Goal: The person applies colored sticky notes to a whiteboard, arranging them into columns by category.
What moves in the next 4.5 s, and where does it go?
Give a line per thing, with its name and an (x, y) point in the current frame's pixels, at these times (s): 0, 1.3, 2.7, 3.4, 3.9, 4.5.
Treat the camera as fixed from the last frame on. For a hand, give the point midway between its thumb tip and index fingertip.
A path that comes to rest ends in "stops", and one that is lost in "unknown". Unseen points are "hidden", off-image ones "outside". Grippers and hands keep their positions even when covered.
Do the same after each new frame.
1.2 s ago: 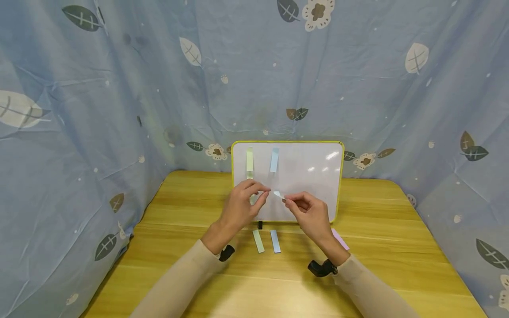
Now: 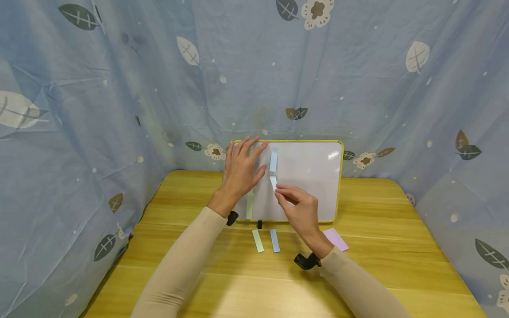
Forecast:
left hand: (264, 154) (266, 157) (269, 161) (260, 172) (259, 189) (260, 211)
right hand: (273, 193) (269, 191) (267, 193) (271, 197) (274, 208) (273, 221)

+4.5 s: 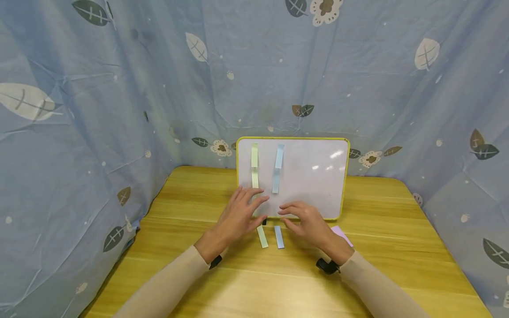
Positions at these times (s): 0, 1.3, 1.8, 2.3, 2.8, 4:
blue sticky note strip: hidden hidden (279, 237) (277, 237) (278, 234) (283, 222)
left hand: (265, 207) (271, 243) (272, 243) (275, 241) (275, 242) (275, 248)
right hand: (278, 218) (276, 243) (277, 240) (275, 237) (279, 232) (289, 218)

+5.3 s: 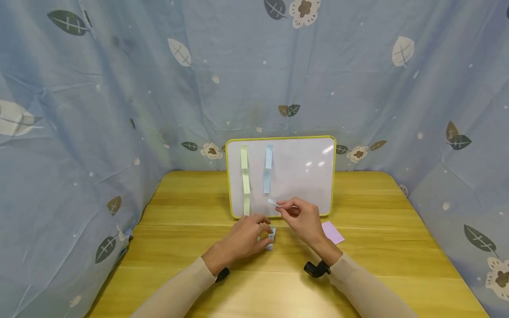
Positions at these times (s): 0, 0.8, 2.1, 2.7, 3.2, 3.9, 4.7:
left hand: (271, 239) (260, 215) (265, 214) (267, 215) (262, 219) (264, 216) (265, 223)
right hand: (277, 211) (268, 214) (267, 213) (266, 215) (265, 216) (266, 217) (276, 221)

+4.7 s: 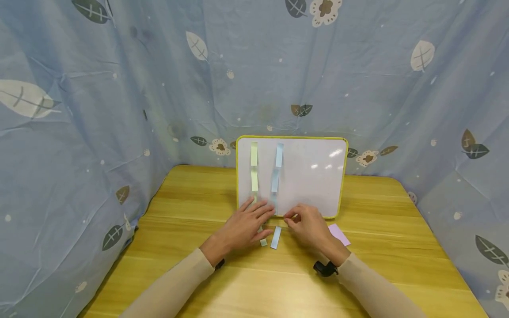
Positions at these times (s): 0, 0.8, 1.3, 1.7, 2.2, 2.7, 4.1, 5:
purple square sticky note pad: (338, 235) (332, 236) (320, 240) (305, 240) (296, 239) (296, 239) (294, 240) (299, 243)
left hand: (272, 222) (284, 236) (296, 243) (291, 245) (284, 245) stops
right hand: (283, 220) (319, 245) (309, 245) (295, 243) (291, 246) (292, 247) (298, 237) (297, 232)

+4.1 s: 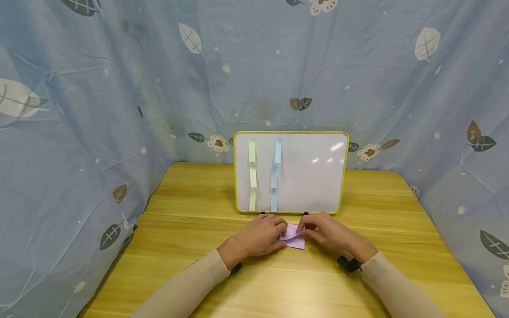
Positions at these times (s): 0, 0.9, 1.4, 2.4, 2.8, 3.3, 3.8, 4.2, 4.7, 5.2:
purple square sticky note: (293, 234) (297, 230) (296, 229) (301, 207) (308, 192) (309, 175) (308, 158) (306, 153) (305, 149) (305, 148)
left hand: (283, 241) (284, 241) (289, 254) (287, 255) (289, 256) (286, 217) (277, 156) (285, 138) (291, 136) (294, 136)
right hand: (298, 235) (297, 229) (297, 228) (305, 205) (311, 190) (311, 178) (311, 166) (308, 160) (308, 157) (306, 155)

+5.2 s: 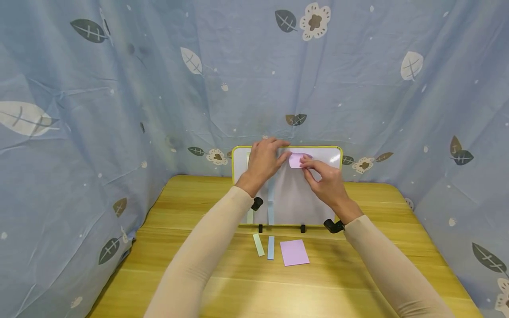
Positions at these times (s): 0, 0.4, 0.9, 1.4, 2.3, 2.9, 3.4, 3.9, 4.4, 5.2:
left hand: (289, 148) (289, 149) (288, 148) (288, 149) (286, 170) (293, 217) (288, 244) (284, 253) stops
right hand: (301, 167) (297, 170) (288, 170) (304, 167) (306, 182) (302, 200) (297, 213) (294, 227) (293, 246) (292, 256)

